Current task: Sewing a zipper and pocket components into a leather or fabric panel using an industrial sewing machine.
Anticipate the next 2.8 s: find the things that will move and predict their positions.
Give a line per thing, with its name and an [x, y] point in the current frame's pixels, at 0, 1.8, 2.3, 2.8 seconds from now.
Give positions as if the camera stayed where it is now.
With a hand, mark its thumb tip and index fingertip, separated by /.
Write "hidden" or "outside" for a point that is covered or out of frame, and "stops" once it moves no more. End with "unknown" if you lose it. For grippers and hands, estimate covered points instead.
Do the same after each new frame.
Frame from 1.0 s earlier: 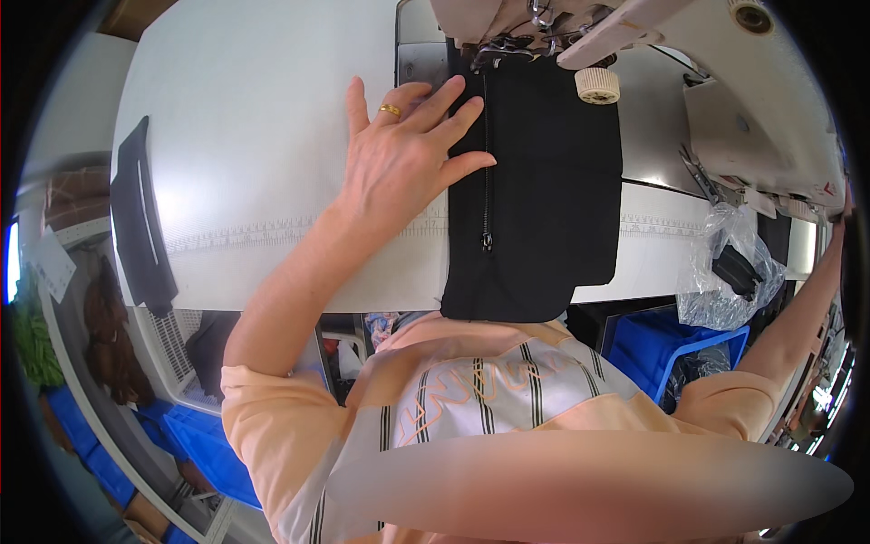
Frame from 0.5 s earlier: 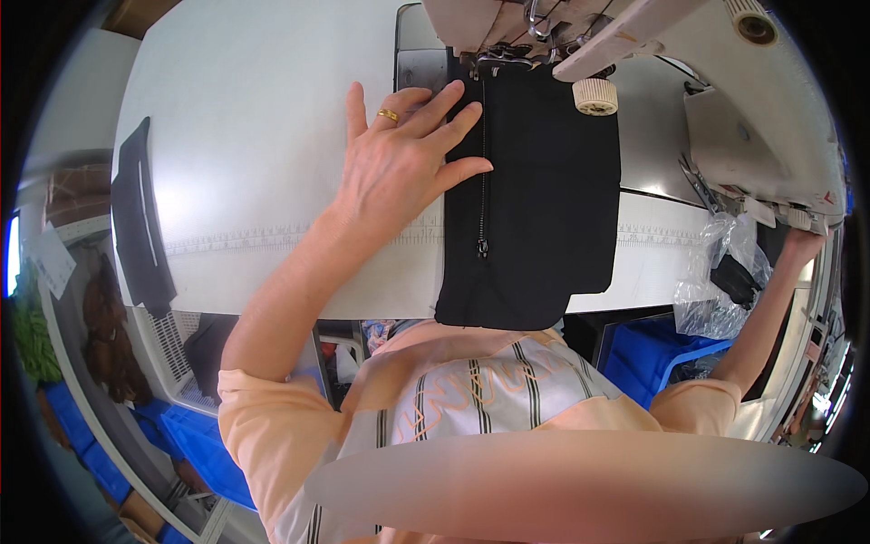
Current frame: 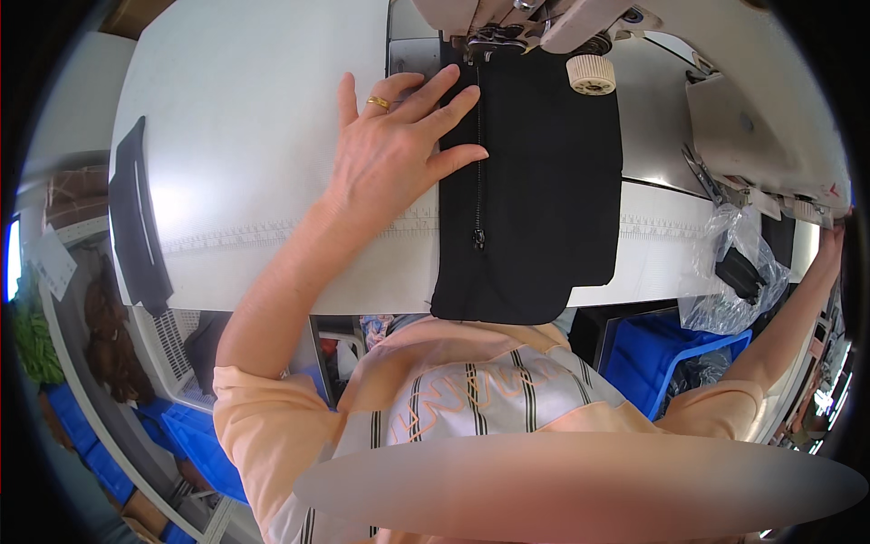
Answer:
black fabric panel with zipper: [525, 185] [557, 185] [527, 186] [527, 185]
left hand: [474, 154]/[475, 91] [478, 156]/[476, 95] [479, 144]/[479, 86] [490, 277]/[514, 197]
right hand: [844, 235]/[840, 220] [840, 207]/[836, 196] unknown

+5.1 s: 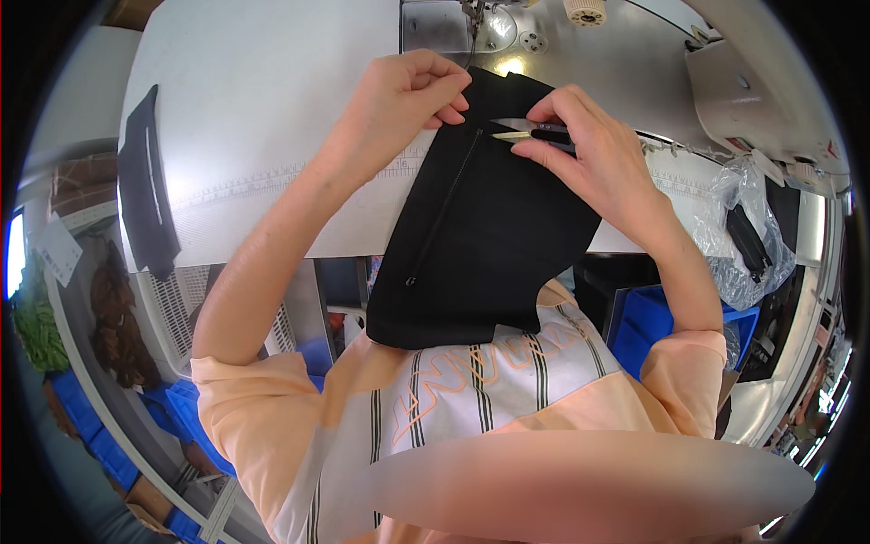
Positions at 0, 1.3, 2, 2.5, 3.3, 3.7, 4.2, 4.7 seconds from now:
black-handled thread snips: [536, 131] [512, 138] [515, 138] [526, 143] [524, 155] [547, 144] [537, 143] [575, 143]
left hand: [465, 79]/[466, 87] [480, 100]/[485, 101] [476, 94]/[487, 104] [481, 158]/[498, 126] [471, 163]/[497, 132] [489, 139]/[491, 131] [494, 132]/[495, 132] [462, 159]/[466, 111]
right hand: [521, 145]/[544, 117] [498, 152]/[520, 132] [497, 147]/[520, 129] [513, 156]/[532, 137] [514, 166]/[532, 145] [535, 155]/[553, 136] [523, 155]/[545, 137] [556, 150]/[569, 127]

